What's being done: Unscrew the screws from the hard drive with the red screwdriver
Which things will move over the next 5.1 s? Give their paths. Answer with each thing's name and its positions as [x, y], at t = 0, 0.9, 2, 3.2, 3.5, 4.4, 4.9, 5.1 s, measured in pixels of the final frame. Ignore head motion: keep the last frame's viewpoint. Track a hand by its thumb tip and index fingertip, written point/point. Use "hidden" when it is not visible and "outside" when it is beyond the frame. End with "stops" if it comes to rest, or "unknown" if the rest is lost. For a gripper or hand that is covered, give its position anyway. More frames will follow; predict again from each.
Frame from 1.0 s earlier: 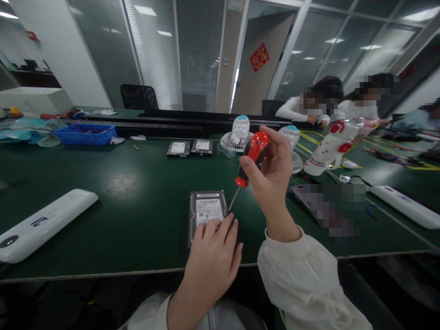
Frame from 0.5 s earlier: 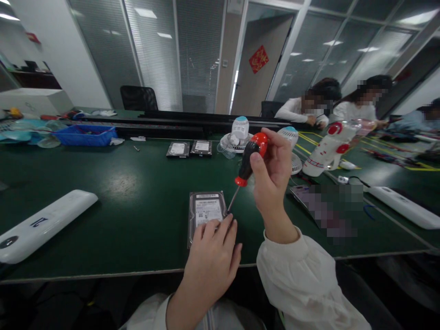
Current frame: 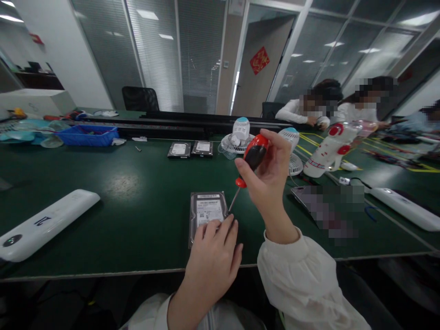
right hand: [238, 164]/[261, 132] [243, 163]/[259, 130] [239, 164]/[260, 129] [245, 161]/[261, 133] [248, 160]/[262, 128] [244, 159]/[266, 134] stops

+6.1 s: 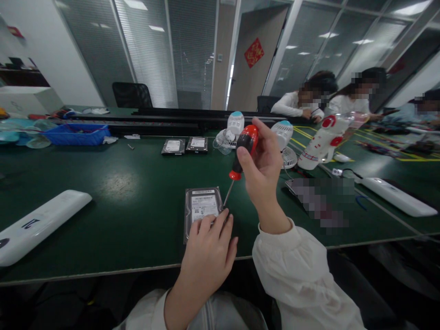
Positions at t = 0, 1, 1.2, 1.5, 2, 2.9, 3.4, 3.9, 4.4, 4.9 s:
right hand: [241, 151]/[251, 121] [236, 153]/[249, 122] [245, 152]/[252, 120] [237, 153]/[250, 123] [237, 151]/[252, 123] [226, 160]/[251, 124] [226, 161]/[251, 123] [232, 161]/[248, 121] [232, 158]/[249, 121] [228, 157]/[246, 121]

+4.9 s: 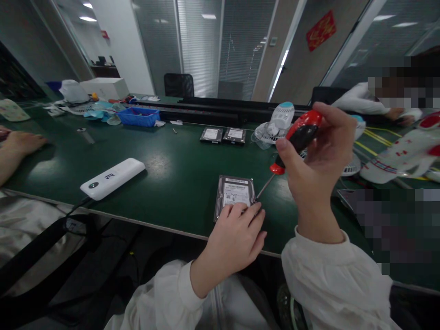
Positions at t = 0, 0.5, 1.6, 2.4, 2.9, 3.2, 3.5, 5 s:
right hand: [280, 145]/[315, 104] [281, 143]/[316, 105] [292, 145]/[312, 106] [286, 144]/[322, 108] [289, 143]/[320, 107] [299, 142]/[322, 105] [296, 141]/[329, 102] [286, 145]/[314, 108]

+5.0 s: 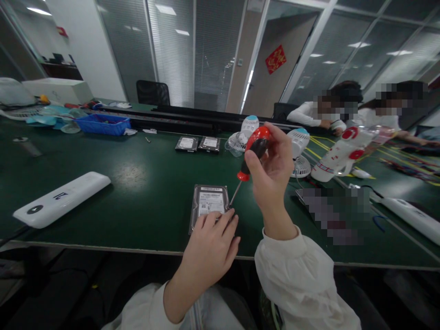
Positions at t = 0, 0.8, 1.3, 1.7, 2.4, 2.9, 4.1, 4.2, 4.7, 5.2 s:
right hand: [246, 155]/[264, 125] [261, 154]/[267, 120] [255, 153]/[269, 124] [245, 154]/[264, 123] [257, 152]/[267, 122] [248, 154]/[266, 128] [246, 154]/[266, 123] [252, 153]/[271, 122] [247, 155]/[268, 124] [245, 154]/[269, 129]

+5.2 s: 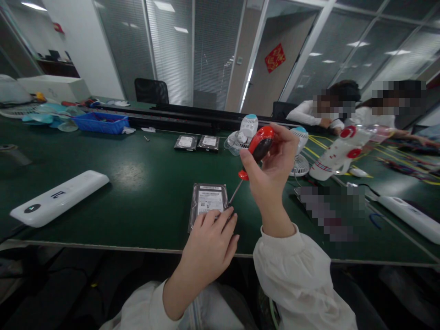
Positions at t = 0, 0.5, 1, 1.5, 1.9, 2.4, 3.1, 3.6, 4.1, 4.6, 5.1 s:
red and black screwdriver: [251, 160] [251, 160] [251, 159] [251, 160] [251, 159] [251, 159] [254, 160] [254, 160] [256, 159] [269, 157] [272, 154]
right hand: [244, 152]/[268, 127] [246, 154]/[266, 124] [251, 152]/[268, 122] [257, 151]/[266, 121] [260, 151]/[270, 120] [260, 150]/[267, 118] [255, 148]/[269, 125] [259, 149]/[270, 122] [260, 149]/[272, 115] [268, 145]/[307, 108] [265, 142]/[290, 139]

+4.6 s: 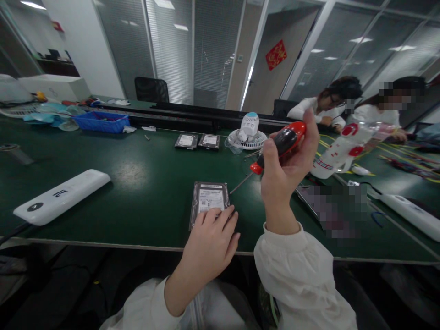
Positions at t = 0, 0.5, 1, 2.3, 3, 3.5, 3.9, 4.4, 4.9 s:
red and black screwdriver: [269, 155] [272, 152] [246, 162] [237, 184] stops
hard drive with white label: [210, 206] [210, 206] [209, 203] [206, 196] stops
tiny screw: hidden hidden hidden hidden hidden [242, 174] [224, 210] [224, 215] [223, 215]
left hand: [237, 232]/[238, 213] [231, 232]/[237, 215] [220, 227]/[228, 223] [209, 216]/[217, 214] [209, 217]/[218, 213] [209, 218]/[218, 215] [215, 219]/[219, 212] [217, 217]/[217, 215] [218, 211]/[219, 216]
right hand: [269, 143]/[308, 105] [266, 140]/[291, 136] [242, 161]/[240, 157] [247, 175]/[247, 173] [249, 173]/[245, 175] [242, 175]/[241, 177] [224, 209]/[227, 212] [224, 216]/[225, 218] [224, 217]/[225, 221]

